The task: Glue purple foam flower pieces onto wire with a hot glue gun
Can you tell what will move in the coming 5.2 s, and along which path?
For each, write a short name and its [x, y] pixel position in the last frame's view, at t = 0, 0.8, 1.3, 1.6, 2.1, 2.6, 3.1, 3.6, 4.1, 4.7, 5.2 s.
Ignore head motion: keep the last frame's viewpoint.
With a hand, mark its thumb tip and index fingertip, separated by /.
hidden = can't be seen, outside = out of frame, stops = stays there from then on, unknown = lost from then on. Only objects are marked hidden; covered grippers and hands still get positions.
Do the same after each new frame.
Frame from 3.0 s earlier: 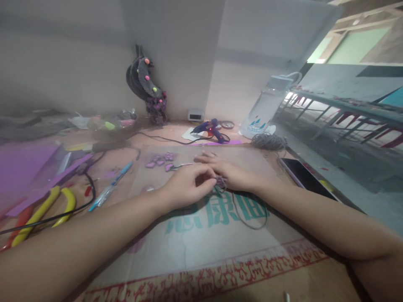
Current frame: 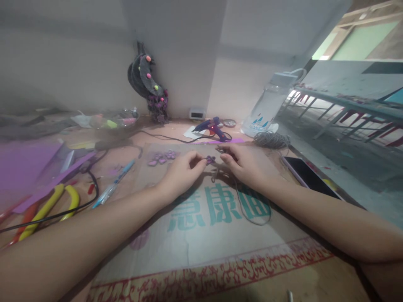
pink thread snips: [222, 152] [222, 162] [225, 153] [218, 159] [217, 162] [216, 164] [217, 162] [217, 162] [217, 161] [223, 157] [225, 160]
left hand: [207, 161]/[206, 166] [208, 161]/[211, 152] [207, 162]/[211, 162] [206, 161]/[211, 162] [206, 161]/[211, 165] [206, 162]/[211, 165] [205, 160]/[209, 165] [204, 159]/[208, 164] [205, 159]/[207, 166] [205, 158]/[207, 164] [213, 166]/[212, 164]
right hand: [220, 155]/[216, 150] [214, 163]/[214, 167] [223, 157]/[218, 154] [217, 162]/[210, 160] [216, 165]/[210, 164] [216, 165]/[210, 166] [217, 163]/[212, 163] [216, 165]/[211, 162] [215, 164]/[212, 163] [216, 162]/[216, 158] [216, 161]/[216, 165]

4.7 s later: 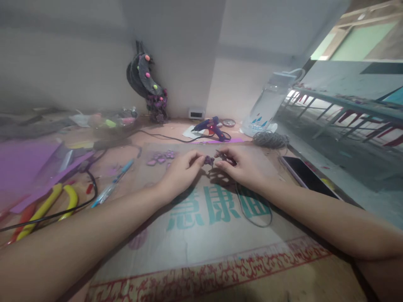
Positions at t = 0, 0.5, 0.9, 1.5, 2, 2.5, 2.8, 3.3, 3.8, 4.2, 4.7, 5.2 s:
purple foam flower on wire stem: [209, 160] [211, 162] [211, 159] [211, 159] [208, 153] [209, 153] [204, 149] [208, 155] stops
pink thread snips: [222, 156] [224, 159] [225, 163] [214, 190] [211, 186] [213, 184] [206, 177] [211, 173] stops
blue hot glue gun: [210, 125] [210, 125] [210, 125] [210, 125] [210, 125] [210, 125] [210, 125] [210, 125] [209, 126] [227, 121] [249, 155] [242, 162]
gray yarn strand: [242, 213] [242, 213] [242, 213] [246, 218] [247, 217] [246, 217] [249, 218] [241, 202] [239, 200] [239, 201] [242, 204] [243, 204]
left hand: [204, 158]/[206, 163] [212, 165]/[211, 164] [209, 162]/[207, 165] [207, 164]/[207, 167] [210, 157]/[206, 159] [208, 155]/[206, 158] [204, 153]/[203, 157] [208, 157]/[207, 162] stops
right hand: [215, 161]/[215, 157] [215, 161]/[214, 164] [213, 164]/[212, 163] [217, 178]/[208, 180] [214, 181]/[207, 182] [211, 198]/[209, 179] [210, 174]/[210, 173] [231, 143]/[226, 135] [211, 134]/[212, 129] [220, 131]/[219, 133] [235, 162]/[234, 164] [232, 169]/[233, 167]

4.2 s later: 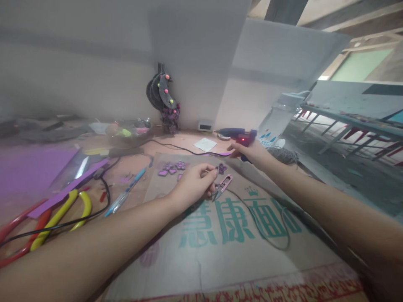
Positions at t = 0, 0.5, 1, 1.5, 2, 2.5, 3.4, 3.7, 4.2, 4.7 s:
blue hot glue gun: [239, 136] [265, 172] [257, 178] [255, 178] [255, 179] [254, 178] [254, 179] [253, 180] [258, 140] [221, 135]
right hand: [231, 145]/[230, 147] [248, 178]/[247, 179] [245, 184]/[246, 182] [243, 184]/[244, 182] [244, 184]/[247, 183] [244, 183]/[247, 183] [244, 185]/[246, 184] [243, 187]/[245, 184] [250, 147]/[244, 150] [219, 140]/[220, 138]

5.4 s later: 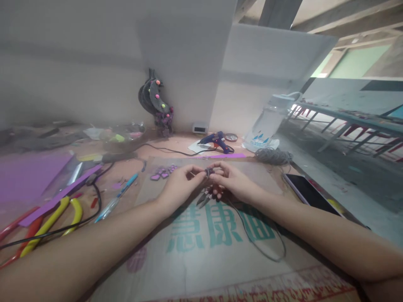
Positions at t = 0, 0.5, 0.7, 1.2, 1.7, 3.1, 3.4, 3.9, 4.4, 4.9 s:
left hand: [206, 173]/[205, 175] [209, 178]/[209, 177] [209, 178]/[208, 179] [206, 175]/[204, 177] [205, 172]/[201, 175] [209, 181]/[207, 183] [209, 182]/[207, 184] [209, 181]/[208, 179] [208, 181]/[207, 182] [211, 181]/[211, 174]
right hand: [209, 176]/[210, 172] [212, 172]/[214, 175] [211, 174]/[213, 177] [211, 177]/[207, 164] [220, 167]/[213, 155] [210, 185]/[207, 171] [212, 180]/[210, 179] [212, 179]/[213, 181] [211, 180]/[211, 182] [216, 171]/[215, 177]

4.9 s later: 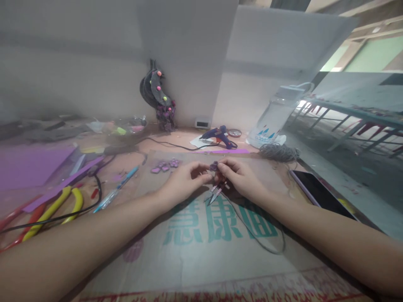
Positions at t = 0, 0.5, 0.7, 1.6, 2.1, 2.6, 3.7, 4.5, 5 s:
purple foam flower on wire stem: [214, 166] [212, 168] [210, 165] [207, 163] [208, 163] [205, 161] [207, 165] [211, 167] [210, 168]
pink thread snips: [216, 192] [216, 192] [216, 192] [210, 197] [225, 165] [223, 165] [219, 165] stops
gray yarn strand: [248, 228] [247, 230] [247, 229] [250, 233] [231, 228] stops
left hand: [211, 175]/[212, 168] [210, 170]/[209, 172] [208, 167]/[206, 170] [208, 165]/[203, 167] [206, 164]/[203, 167] [205, 162]/[202, 166] [208, 165]/[204, 168] [211, 168]/[206, 172] [211, 169]/[207, 172]
right hand: [217, 164]/[216, 171] [213, 171]/[213, 177] [220, 164]/[214, 164] [221, 191]/[206, 185] [228, 167]/[220, 155] [226, 167]/[220, 157] [226, 169]/[219, 156] [225, 171]/[219, 160] [224, 171]/[219, 163]

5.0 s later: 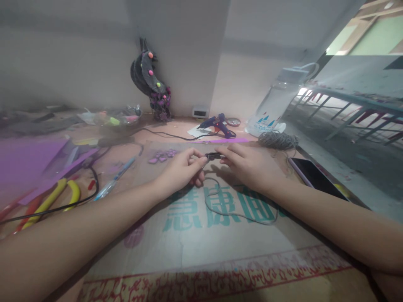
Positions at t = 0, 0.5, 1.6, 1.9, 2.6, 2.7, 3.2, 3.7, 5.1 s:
purple foam flower on wire stem: [208, 157] [207, 156] [203, 147] [204, 150] [213, 163] [214, 165] [212, 168] [215, 162] [220, 155]
left hand: [209, 158]/[205, 161] [207, 156]/[203, 160] [197, 149]/[198, 151] [201, 151]/[199, 154] [213, 167]/[212, 168] [213, 165]/[212, 167] [209, 167]/[210, 172] [212, 163]/[215, 161] [203, 156]/[204, 163]
right hand: [223, 160]/[217, 152] [223, 159]/[218, 147] [214, 172]/[213, 175] [218, 175]/[211, 174] [219, 161]/[218, 166] [218, 163]/[218, 168] [216, 166]/[216, 171] [219, 161]/[218, 168] [225, 152]/[223, 157]

